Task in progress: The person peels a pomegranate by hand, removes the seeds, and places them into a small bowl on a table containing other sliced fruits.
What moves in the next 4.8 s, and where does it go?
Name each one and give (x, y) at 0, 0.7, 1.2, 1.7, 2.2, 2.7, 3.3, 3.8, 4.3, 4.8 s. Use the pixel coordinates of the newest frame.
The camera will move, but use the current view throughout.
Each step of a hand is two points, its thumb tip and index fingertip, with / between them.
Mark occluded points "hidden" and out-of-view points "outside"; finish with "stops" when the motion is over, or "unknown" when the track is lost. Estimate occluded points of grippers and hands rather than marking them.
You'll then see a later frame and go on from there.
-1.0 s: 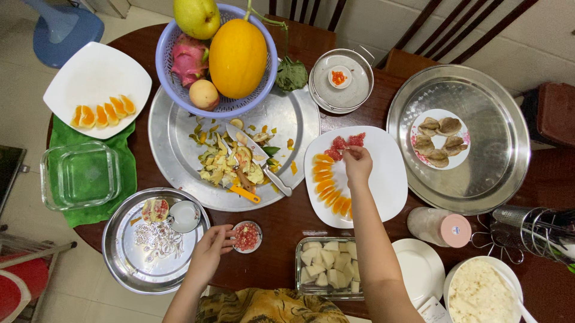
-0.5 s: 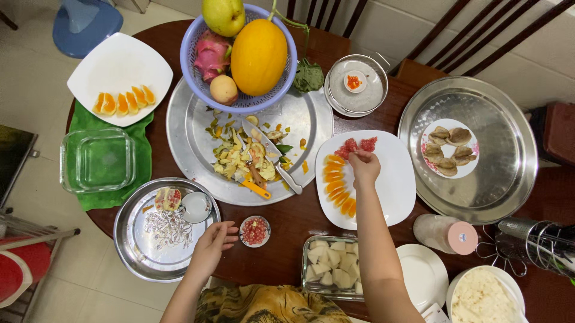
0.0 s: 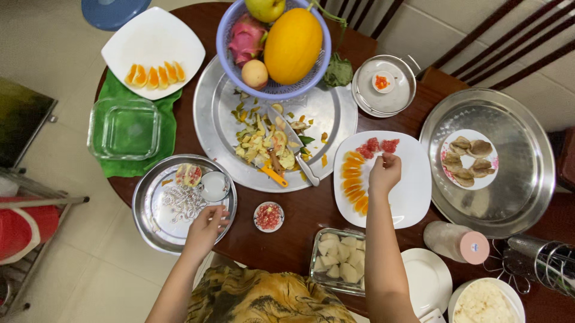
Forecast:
pomegranate piece with pale rind: (188, 175) (190, 177) (181, 186) (210, 218) (166, 215) (140, 212) (172, 216) (184, 224) stops
small bowl of pomegranate seeds: (269, 216) (269, 216) (269, 216) (269, 216) (263, 220) (244, 220) (195, 228) (202, 231) stops
left hand: (219, 210)/(225, 209) (183, 193)/(180, 160) (181, 201)/(168, 183) (194, 239)/(189, 203) (157, 216)/(165, 206) (132, 213)/(136, 208) (160, 217)/(168, 212) (175, 225)/(180, 220) (184, 226)/(181, 218) (181, 224)/(180, 218)
right hand: (380, 157)/(383, 155) (244, 226)/(242, 222) (203, 233)/(205, 225) (204, 227)/(218, 211) (247, 237)/(262, 219) (230, 237)/(240, 203) (180, 244)/(187, 216) (195, 229)/(196, 225) (199, 227)/(202, 223) (195, 229)/(197, 223)

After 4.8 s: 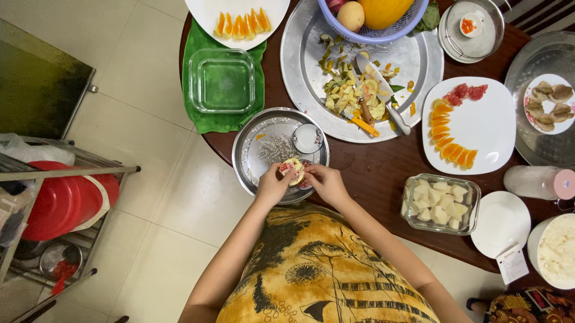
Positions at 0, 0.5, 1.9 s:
pomegranate piece with pale rind: (292, 170) (294, 171) (320, 155)
left hand: (294, 171)/(286, 167) (292, 170)/(289, 167) (307, 138)/(319, 148)
right hand: (306, 176)/(305, 170) (306, 171)/(303, 169) (333, 146)/(329, 151)

